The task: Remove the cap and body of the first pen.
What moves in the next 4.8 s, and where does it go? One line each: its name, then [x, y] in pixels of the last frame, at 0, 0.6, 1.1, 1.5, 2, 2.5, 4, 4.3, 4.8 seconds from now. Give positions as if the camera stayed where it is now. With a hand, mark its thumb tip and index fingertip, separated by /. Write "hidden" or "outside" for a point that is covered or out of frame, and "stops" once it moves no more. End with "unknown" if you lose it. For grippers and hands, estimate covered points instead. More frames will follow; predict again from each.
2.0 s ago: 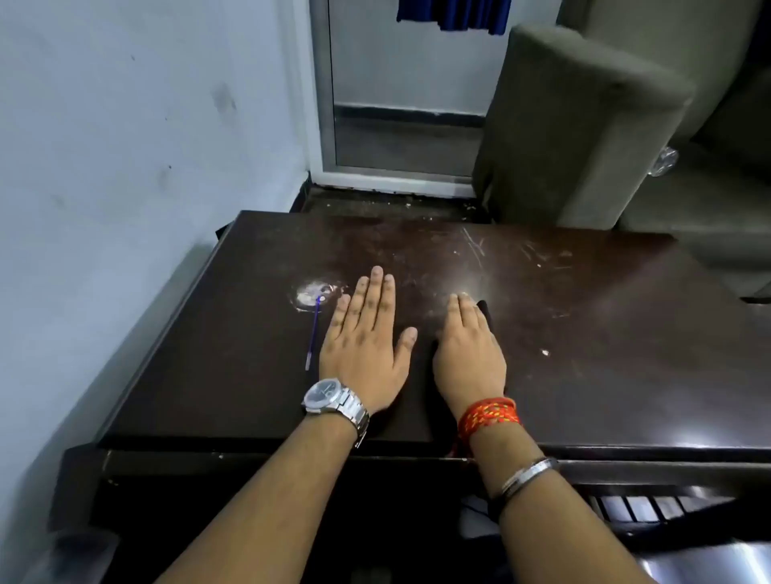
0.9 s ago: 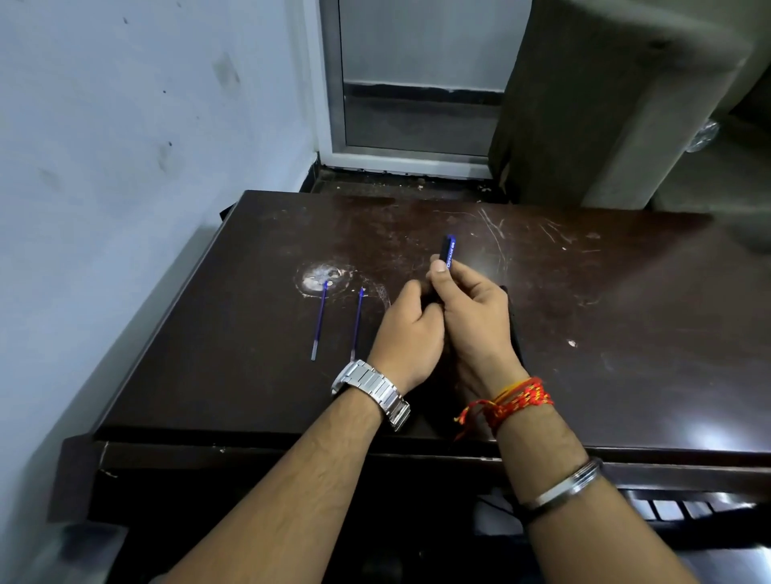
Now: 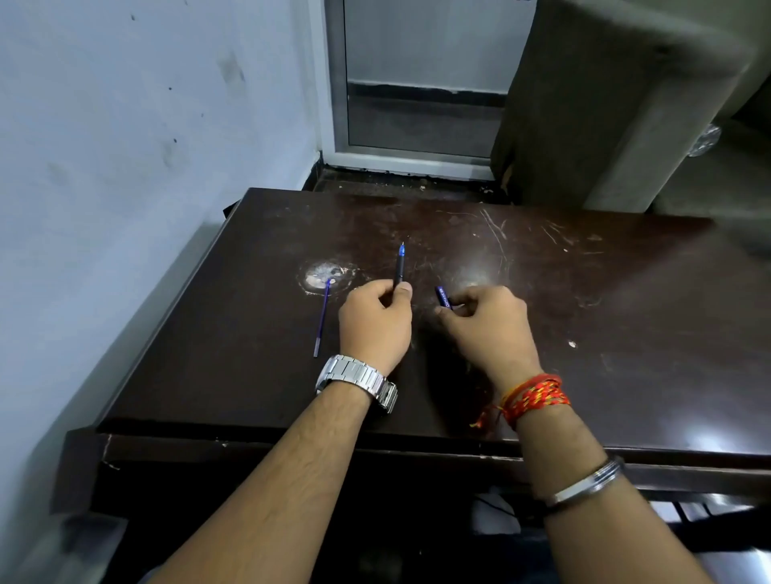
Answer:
black pen barrel: [398, 283] [431, 302] [432, 297] [424, 297] [426, 293] [423, 297] [418, 299] [425, 296] [427, 296]
black pen grip with blue tip: [400, 258] [449, 270] [442, 257] [435, 257] [435, 254] [436, 258] [436, 257] [437, 255] [443, 254]
left hand: [403, 277]/[413, 295] [436, 305]/[435, 301] [434, 304]/[443, 307] [430, 301]/[437, 297] [432, 298]/[435, 293] [431, 300]/[436, 299] [430, 299]/[430, 301] [431, 299]/[439, 295] [435, 300]/[438, 288]
right hand: [438, 305]/[443, 306] [433, 261]/[431, 283] [441, 260]/[426, 274] [429, 265]/[432, 267] [430, 259]/[437, 252] [428, 268]/[436, 255] [421, 265]/[447, 254] [446, 271]/[447, 251] [439, 262]/[461, 246]

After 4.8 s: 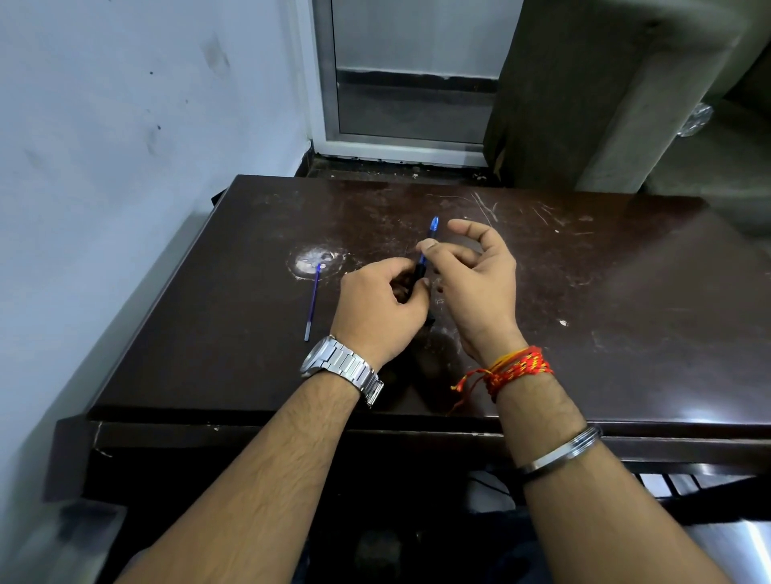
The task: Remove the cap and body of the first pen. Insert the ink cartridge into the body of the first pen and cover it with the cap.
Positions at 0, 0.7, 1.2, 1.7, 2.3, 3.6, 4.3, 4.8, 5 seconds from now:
black pen barrel: [417, 276] [378, 277] [388, 279] [398, 274] [413, 284] [401, 284] [378, 279] [379, 281] [360, 275]
black pen grip with blue tip: [431, 232] [437, 265] [430, 295] [432, 301] [434, 309] stops
blue ink cartridge: hidden [386, 246] [395, 248] [400, 245] [418, 250] [427, 238] [467, 290] [471, 300] [471, 299]
left hand: [424, 280]/[428, 268] [389, 270]/[390, 254] [398, 273]/[395, 255] [409, 274]/[402, 254] [422, 293]/[423, 271] [424, 278]/[425, 272] [390, 269]/[409, 283] [391, 272]/[407, 279] [371, 272]/[374, 291]
right hand: [428, 241]/[450, 225] [432, 270]/[439, 263] [440, 294]/[435, 295] [413, 285]/[398, 278] [421, 268]/[414, 271] [422, 264]/[421, 271] [468, 305]/[486, 298] [465, 305]/[491, 299] [468, 297]/[492, 300]

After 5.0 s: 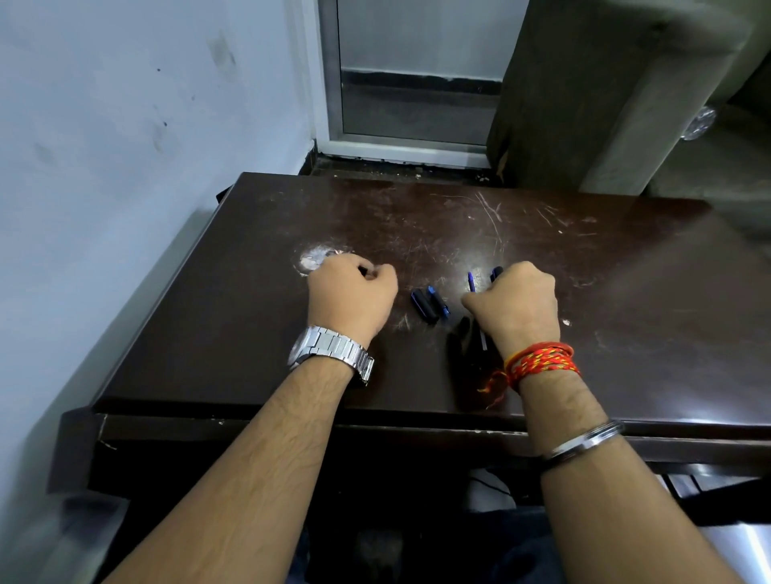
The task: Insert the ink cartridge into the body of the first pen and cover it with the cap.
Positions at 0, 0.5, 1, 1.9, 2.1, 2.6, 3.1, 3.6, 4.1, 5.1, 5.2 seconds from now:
black pen barrel: [365, 272] [375, 278] [385, 283] [416, 280] [416, 280] [407, 271] [392, 265] [407, 274] [421, 290] [415, 279] [412, 279]
black pen grip with blue tip: [438, 302] [438, 302] [438, 302] [438, 302] [438, 302] [438, 302] [435, 296] [448, 236] [471, 211] [426, 239] [424, 241]
blue ink cartridge: hidden [361, 283] [406, 253] [471, 218] [460, 218] [417, 245] [398, 232] [414, 244] [432, 262] hidden hidden
left hand: [376, 269]/[379, 288] [356, 306]/[348, 306] [396, 276]/[392, 296] [429, 291]/[438, 268] [435, 291]/[443, 267] [426, 282]/[429, 250] [407, 266]/[403, 241] [425, 283]/[423, 259] [438, 303]/[440, 281] [431, 292]/[435, 266] [430, 289]/[432, 254]
right hand: [472, 295]/[496, 299] [444, 286]/[445, 299] [404, 263]/[404, 292] [463, 219]/[460, 226] [451, 226]/[448, 232] [431, 238]/[425, 252] [447, 299]/[438, 303] [447, 248]/[445, 236] [461, 221]/[462, 209] [426, 252]/[420, 245] [424, 254]/[419, 246]

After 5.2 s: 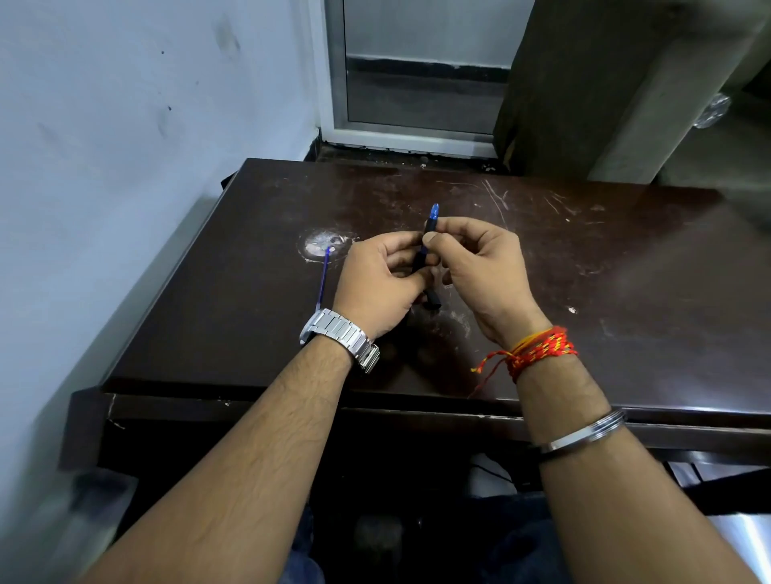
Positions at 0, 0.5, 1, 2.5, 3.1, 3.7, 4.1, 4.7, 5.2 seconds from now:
left hand: [435, 274]/[438, 239] [438, 275]/[423, 232] [437, 275]/[429, 237] [439, 273]/[423, 237] [438, 272]/[418, 235] [439, 274]/[422, 239] [440, 277]/[427, 240] [440, 269]/[422, 238] [440, 271]/[432, 243]

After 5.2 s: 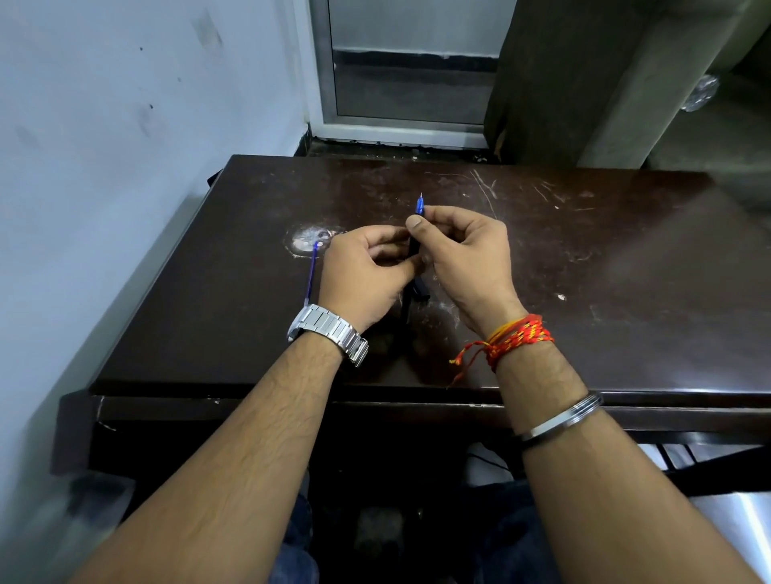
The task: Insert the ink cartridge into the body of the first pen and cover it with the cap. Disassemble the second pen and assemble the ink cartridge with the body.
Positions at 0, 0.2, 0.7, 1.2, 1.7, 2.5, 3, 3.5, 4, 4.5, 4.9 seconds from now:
black pen barrel: [411, 259] [409, 256] [382, 251] [402, 264] [420, 276] [410, 268] [413, 258] [412, 260] [347, 270] stops
black pen cap with blue clip: [419, 290] [419, 290] [413, 283] [447, 210] [445, 195] [422, 222] [422, 229] [419, 235] [351, 251] stops
black pen grip with blue tip: [418, 212] [416, 215] [383, 215] [406, 231] [428, 244] hidden hidden hidden hidden hidden hidden
left hand: [426, 262]/[418, 234] [426, 260]/[413, 236] [397, 251]/[387, 231] [416, 271]/[412, 252] [436, 288]/[438, 266] [414, 272]/[398, 213] [407, 281]/[399, 224] [406, 281]/[407, 245] [357, 285]/[348, 277] [364, 279]/[340, 268] [363, 277]/[338, 267]
right hand: [414, 221]/[413, 216] [409, 223]/[414, 219] [416, 272]/[423, 272] [442, 217]/[451, 202] [442, 204]/[453, 183] [406, 257]/[412, 191] [389, 261]/[419, 203] [395, 264]/[422, 208] [435, 250]/[451, 235] [496, 262]/[488, 251] [496, 278]/[509, 276]

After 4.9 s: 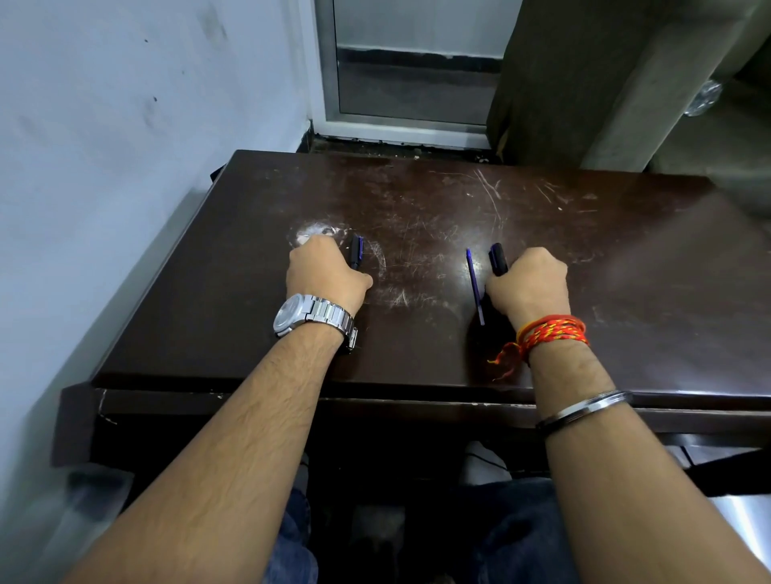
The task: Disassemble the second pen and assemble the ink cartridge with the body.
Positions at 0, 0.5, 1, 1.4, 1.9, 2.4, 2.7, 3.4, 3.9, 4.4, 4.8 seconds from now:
black pen with blue tip: hidden [451, 238] [407, 238] [406, 233] [439, 253] [440, 237] [440, 250] [432, 250] stops
black pen cap with blue clip: [498, 259] [441, 205] [390, 205] [391, 194] [383, 231] [404, 236] [415, 245] [409, 244] stops
left hand: [367, 274]/[342, 264] [424, 237]/[415, 248] [403, 211]/[419, 212] [390, 203]/[404, 203] [379, 232]/[381, 243] [441, 250]/[413, 254] [453, 266]/[414, 268] [437, 266]/[407, 268] [432, 265]/[409, 266] [435, 266]/[408, 267] [435, 268]/[414, 269]
right hand: [500, 278]/[512, 276] [448, 223]/[432, 237] [411, 224]/[386, 219] [398, 221]/[381, 216] [435, 210]/[425, 219] [437, 214]/[436, 219] [431, 215]/[448, 221] [432, 223]/[444, 210] [441, 213]/[451, 202] [439, 226]/[445, 204] [434, 216]/[448, 206]

